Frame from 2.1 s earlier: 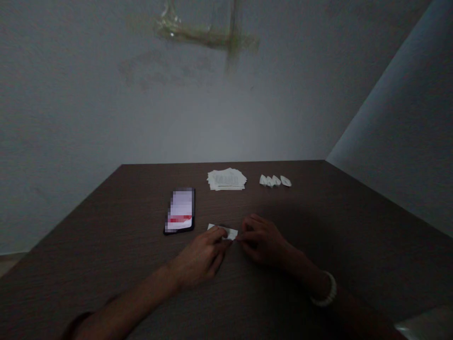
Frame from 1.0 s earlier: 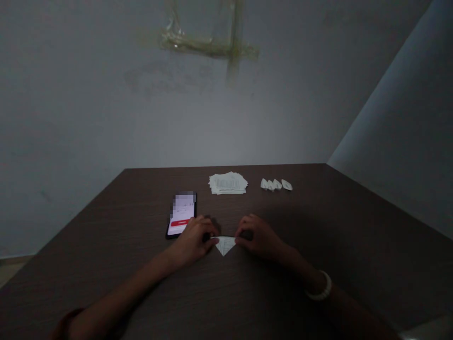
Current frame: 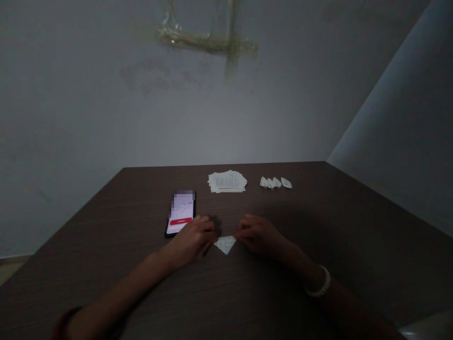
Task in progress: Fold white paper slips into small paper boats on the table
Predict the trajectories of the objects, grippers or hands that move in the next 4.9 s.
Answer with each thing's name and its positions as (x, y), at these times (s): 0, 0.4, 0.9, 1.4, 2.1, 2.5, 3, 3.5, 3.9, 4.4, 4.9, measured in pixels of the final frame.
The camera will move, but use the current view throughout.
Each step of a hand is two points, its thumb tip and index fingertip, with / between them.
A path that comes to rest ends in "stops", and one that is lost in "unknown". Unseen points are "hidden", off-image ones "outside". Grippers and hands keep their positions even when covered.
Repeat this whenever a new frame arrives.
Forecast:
left hand: (216, 239)/(216, 245) (210, 243)/(228, 240) (218, 247)/(219, 249) (215, 244)/(213, 249) (218, 244)/(209, 249) (217, 241)/(215, 241) (215, 244)/(223, 245) (218, 240)/(222, 236) (215, 242)/(221, 236) (214, 238)/(220, 240) (215, 243)/(219, 251)
right hand: (239, 236)/(238, 242) (241, 237)/(238, 241) (233, 241)/(237, 240) (234, 241)/(225, 242) (236, 240)/(238, 236) (236, 238)/(239, 237) (236, 245)/(235, 245) (236, 247)/(233, 247) (237, 250)/(234, 250) (235, 250)/(223, 244) (235, 248)/(223, 242)

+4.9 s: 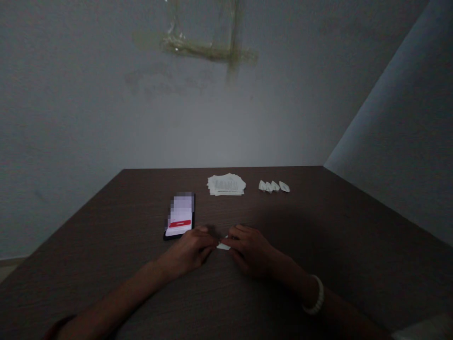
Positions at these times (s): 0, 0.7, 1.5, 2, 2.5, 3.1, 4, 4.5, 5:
left hand: (213, 246)/(217, 254) (211, 254)/(216, 254) (211, 253)/(212, 257) (211, 255)/(220, 250) (216, 260)/(221, 238) (218, 276)/(224, 236) (212, 253)/(214, 255) (212, 250)/(217, 251) (214, 247)/(216, 253)
right hand: (233, 252)/(222, 246) (234, 253)/(220, 247) (233, 254)/(223, 248) (232, 252)/(224, 246) (235, 253)/(226, 249) (230, 249)/(228, 248) stops

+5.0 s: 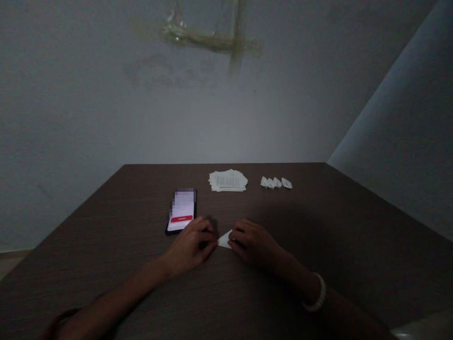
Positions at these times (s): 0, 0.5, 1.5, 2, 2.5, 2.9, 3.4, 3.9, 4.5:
left hand: (215, 242)/(217, 248) (213, 241)/(217, 247) (210, 236)/(212, 241) (202, 240)/(214, 241) (204, 243)/(215, 244) (205, 244)/(215, 245) (208, 244)/(214, 245) (208, 246)/(213, 247) (217, 238)/(218, 238)
right hand: (231, 244)/(232, 244) (232, 245)/(225, 247) (232, 253)/(217, 247) (231, 248)/(218, 244) (231, 248)/(218, 245) (231, 249)/(218, 245) (232, 247)/(219, 246) (241, 227)/(234, 221) (237, 232)/(237, 232)

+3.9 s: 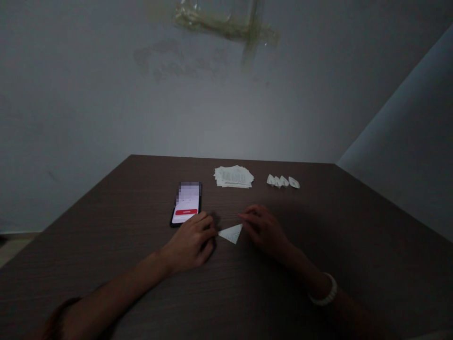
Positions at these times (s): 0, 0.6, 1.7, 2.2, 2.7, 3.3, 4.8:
folded white paper slip: (231, 233) (231, 235) (229, 225) (230, 222) (229, 225) (230, 229) (231, 239)
left hand: (212, 241)/(216, 241) (221, 233)/(222, 233) (218, 227)/(220, 230) (218, 226)/(224, 224) (220, 227)/(225, 225) (222, 224)/(229, 222) (223, 241)/(235, 241)
right hand: (246, 224)/(239, 217) (241, 229)/(241, 229) (242, 228)/(240, 229) (240, 232)/(236, 227) (239, 236)/(233, 227) (237, 238)/(228, 222) (239, 241)/(234, 237)

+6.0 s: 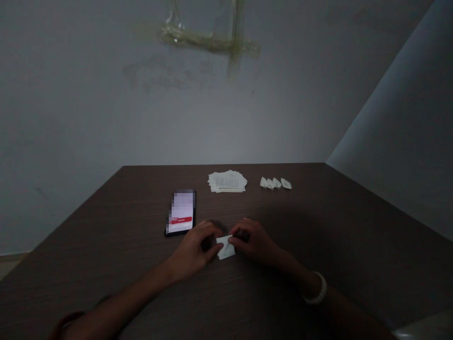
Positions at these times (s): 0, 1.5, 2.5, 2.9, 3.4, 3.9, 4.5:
folded white paper slip: (226, 246) (226, 233) (229, 244) (229, 238) stops
left hand: (221, 246)/(224, 241) (221, 235)/(225, 233) (224, 239)/(226, 245) (222, 236)/(224, 238) (224, 243)/(228, 238) stops
right hand: (230, 240)/(232, 239) (234, 235)/(235, 240) (232, 238)/(230, 240) (229, 250)/(226, 235) (231, 242)/(229, 227) (231, 240)/(229, 232) (232, 239)/(229, 234)

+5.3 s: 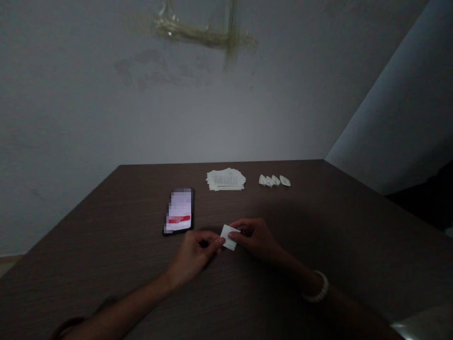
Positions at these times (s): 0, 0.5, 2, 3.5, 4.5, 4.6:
folded white paper slip: (230, 237) (231, 241) (229, 245) (225, 244) stops
left hand: (225, 238)/(223, 254) (226, 242)/(222, 260) (224, 240)/(220, 252) (215, 242)/(218, 248) (212, 252)/(224, 254) (212, 253)/(225, 254)
right hand: (229, 236)/(227, 232) (228, 239)/(226, 234) (230, 235)/(232, 239) (233, 246)/(230, 241) (242, 248)/(231, 251) (240, 248)/(231, 249)

